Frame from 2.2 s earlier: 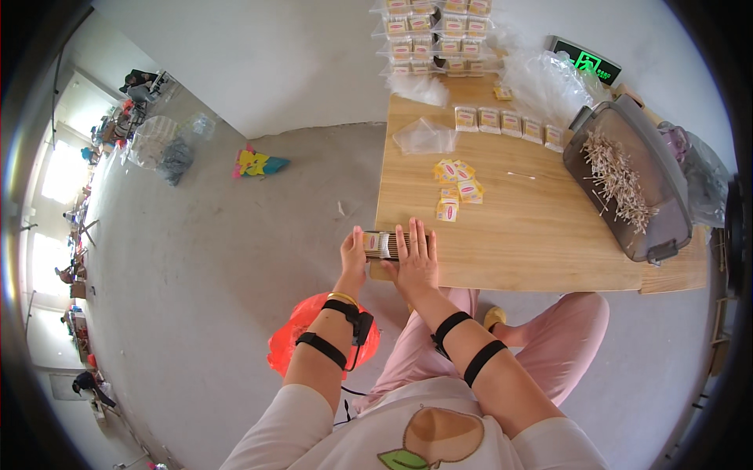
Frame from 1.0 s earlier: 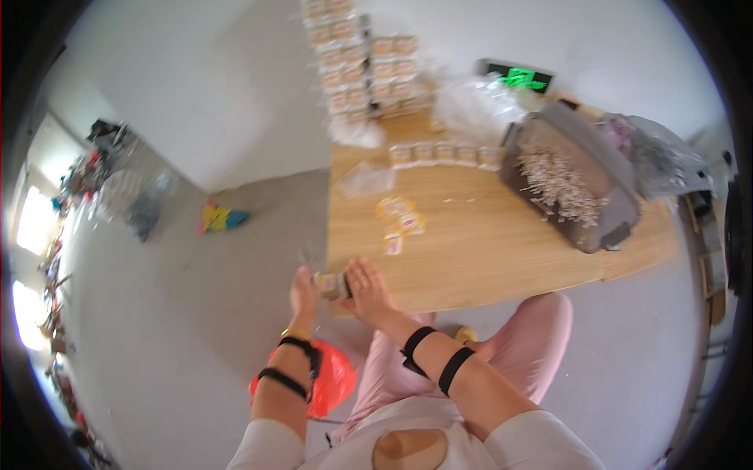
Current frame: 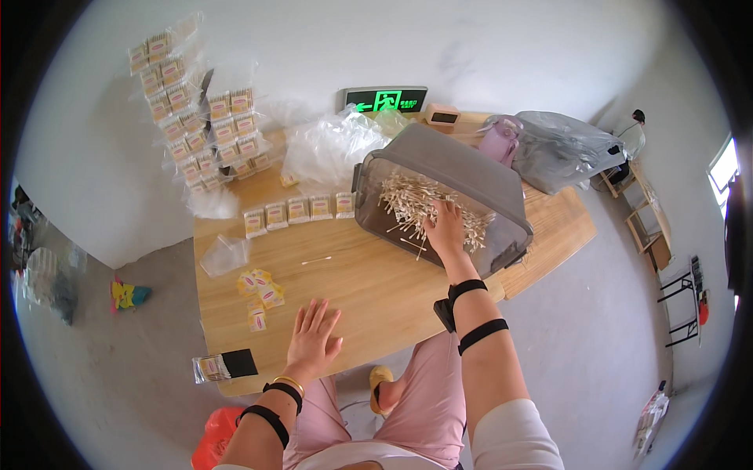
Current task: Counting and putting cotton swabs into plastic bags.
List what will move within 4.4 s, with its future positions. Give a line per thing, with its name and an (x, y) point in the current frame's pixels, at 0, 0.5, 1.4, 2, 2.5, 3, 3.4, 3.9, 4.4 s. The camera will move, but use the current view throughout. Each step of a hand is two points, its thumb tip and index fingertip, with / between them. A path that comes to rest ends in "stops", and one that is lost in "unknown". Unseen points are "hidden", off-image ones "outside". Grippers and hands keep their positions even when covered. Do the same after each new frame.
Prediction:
bunch of cotton swabs: hidden hidden (383, 234) (334, 287) (331, 293) stops
left hand: (340, 340)/(338, 312) (339, 343)/(339, 314) (339, 342)/(338, 313) (342, 341)/(340, 311) (343, 339)/(333, 313) (340, 311)/(324, 277) (344, 330)/(328, 298) (346, 300)/(327, 268) (318, 299)/(325, 273)
right hand: (428, 219)/(433, 202) (422, 197)/(424, 184) (392, 242)/(395, 235) (354, 299)/(352, 266) (341, 295)/(337, 285) (337, 286)/(331, 275) (372, 282)/(368, 275) (365, 283)/(365, 276) (362, 286)/(362, 278)

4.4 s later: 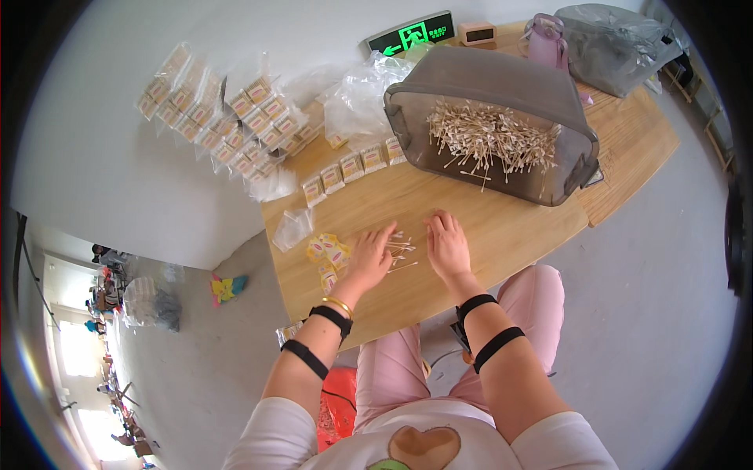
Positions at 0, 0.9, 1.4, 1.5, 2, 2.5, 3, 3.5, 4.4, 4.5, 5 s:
bunch of cotton swabs: (399, 248) (400, 251) (399, 251) (402, 257) (406, 259) (403, 261) stops
left hand: (388, 252)/(391, 224) (397, 257)/(393, 254) (415, 268)/(396, 236) (420, 279)/(397, 244) (427, 285)/(402, 249) (412, 279)/(382, 234) (393, 266)/(365, 242) (414, 285)/(385, 245) (385, 259)/(365, 240) (367, 263)/(349, 247) (373, 277)/(367, 262)
right hand: (431, 230)/(429, 222) (431, 232)/(430, 224) (428, 231)/(428, 222) (429, 231)/(428, 223) (430, 229)/(429, 222) (433, 225)/(430, 219) (427, 235)/(418, 225) (442, 240)/(430, 227) (404, 252)/(396, 232) (428, 250)/(421, 229) (413, 279)/(403, 254)

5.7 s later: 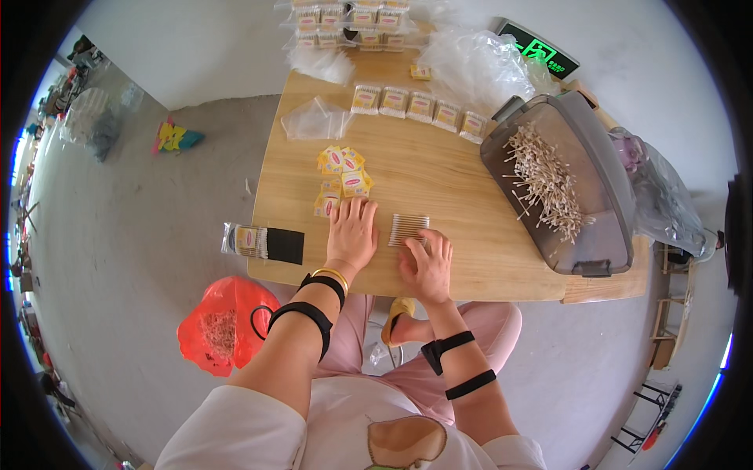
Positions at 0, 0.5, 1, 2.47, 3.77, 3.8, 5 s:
left hand: (371, 227)/(375, 207) (371, 227)/(376, 207) (372, 227)/(376, 207) (374, 227)/(376, 206) (394, 245)/(397, 213) (400, 249)/(403, 215) (406, 255)/(392, 209)
right hand: (406, 256)/(408, 242) (405, 256)/(409, 237) (405, 254)/(410, 233) (402, 250)/(412, 223) (413, 251)/(431, 224) (413, 253)/(431, 224) (401, 253)/(425, 218)

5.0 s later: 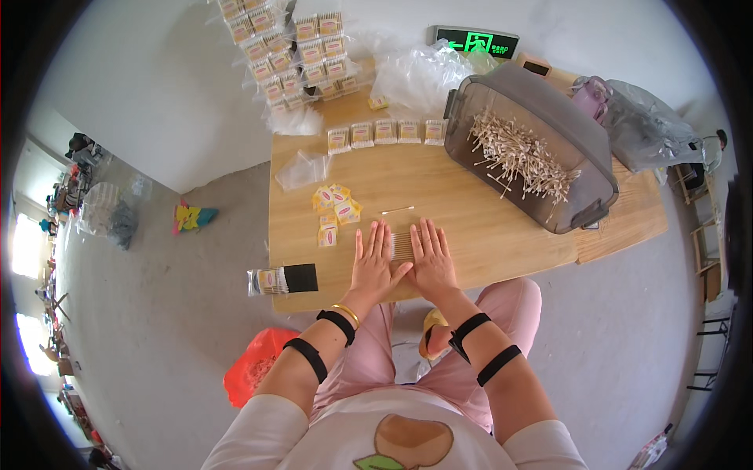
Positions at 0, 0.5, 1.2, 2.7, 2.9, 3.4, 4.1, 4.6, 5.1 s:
bunch of cotton swabs: (401, 244) (404, 245) (306, 275) hidden hidden hidden hidden hidden hidden
bunch of cotton swabs: hidden hidden hidden hidden hidden hidden (519, 147) (422, 225) (425, 235)
left hand: (408, 263)/(385, 227) (382, 260)/(356, 231) (263, 263)/(276, 276) (264, 260)/(260, 258) (314, 258)/(302, 239) (406, 255)/(402, 226) (403, 257)/(401, 233) (406, 257)/(398, 227) (410, 257)/(402, 222)
right hand: (405, 263)/(415, 225) (394, 261)/(409, 227) (310, 288)/(314, 255) (344, 260)/(345, 251) (417, 237)/(417, 233) (512, 183)/(515, 170) (509, 158)/(509, 154) (427, 229)/(425, 223) (435, 246)/(434, 222)

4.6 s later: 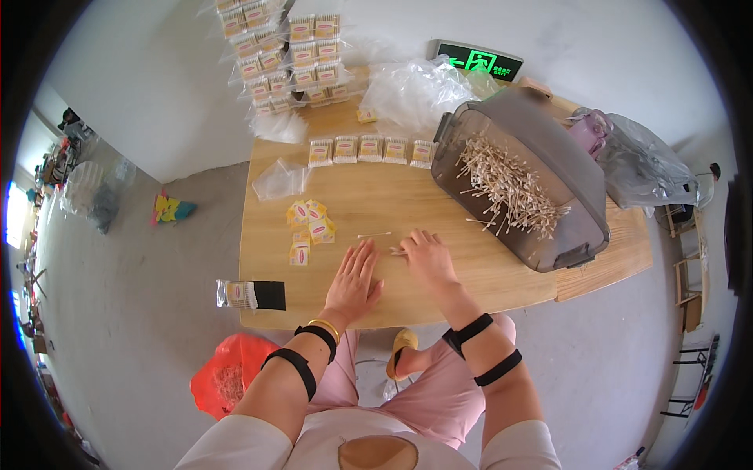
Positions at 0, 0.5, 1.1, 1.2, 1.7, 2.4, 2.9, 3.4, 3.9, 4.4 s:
bunch of cotton swabs: (401, 250) (403, 261) (392, 266) (391, 268) (390, 273) (388, 262) (382, 256) (383, 260) (386, 257) (395, 260)
single cotton swab: (374, 234) (374, 234) (374, 234) (374, 234) (374, 234) (374, 234) (378, 230) (379, 250) hidden hidden
left hand: (381, 283)/(376, 251) (385, 283)/(380, 247) (385, 285)/(382, 255) (385, 284)/(381, 255) (385, 284)/(379, 256) (391, 293)/(382, 251) (386, 260)/(378, 221) (390, 301)/(388, 260) (387, 292)/(385, 250) (397, 274)/(387, 233)
right hand: (406, 254)/(405, 248) (412, 273)/(414, 249) (397, 272)/(395, 262) (399, 274)/(399, 265) (407, 280)/(409, 272) (420, 263)/(418, 254) stops

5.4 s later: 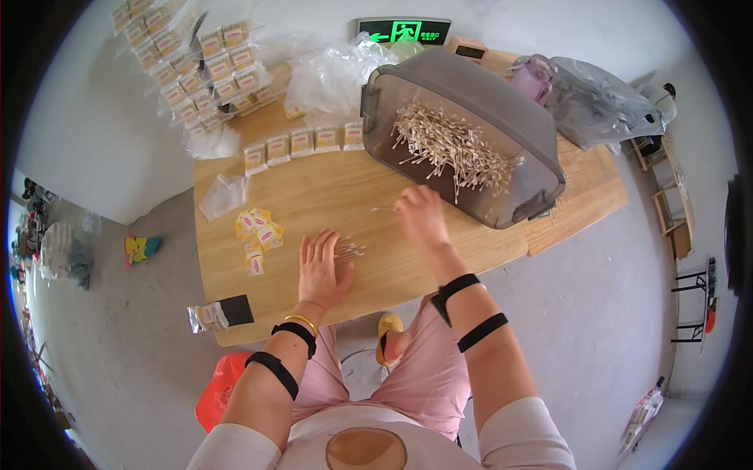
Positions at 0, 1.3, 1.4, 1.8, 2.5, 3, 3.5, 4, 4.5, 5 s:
single cotton swab: (386, 209) (337, 214) (339, 213) (350, 228) hidden hidden hidden hidden hidden hidden
left hand: (348, 264)/(338, 234) (354, 263)/(339, 232) (355, 263)/(342, 231) (355, 261)/(337, 230) (351, 267)/(340, 235) (348, 268)/(310, 233) (358, 269)/(330, 233) (333, 269)/(301, 234) (330, 264)/(298, 231) (309, 258)/(301, 233)
right hand: (399, 212)/(400, 206) (344, 221)/(348, 217) (344, 220)/(348, 217) (349, 225)/(348, 224) (389, 215)/(382, 207) (355, 225)/(348, 209) (367, 225)/(356, 211) (363, 245)/(361, 221) (357, 242)/(354, 219) (351, 280)/(340, 265)

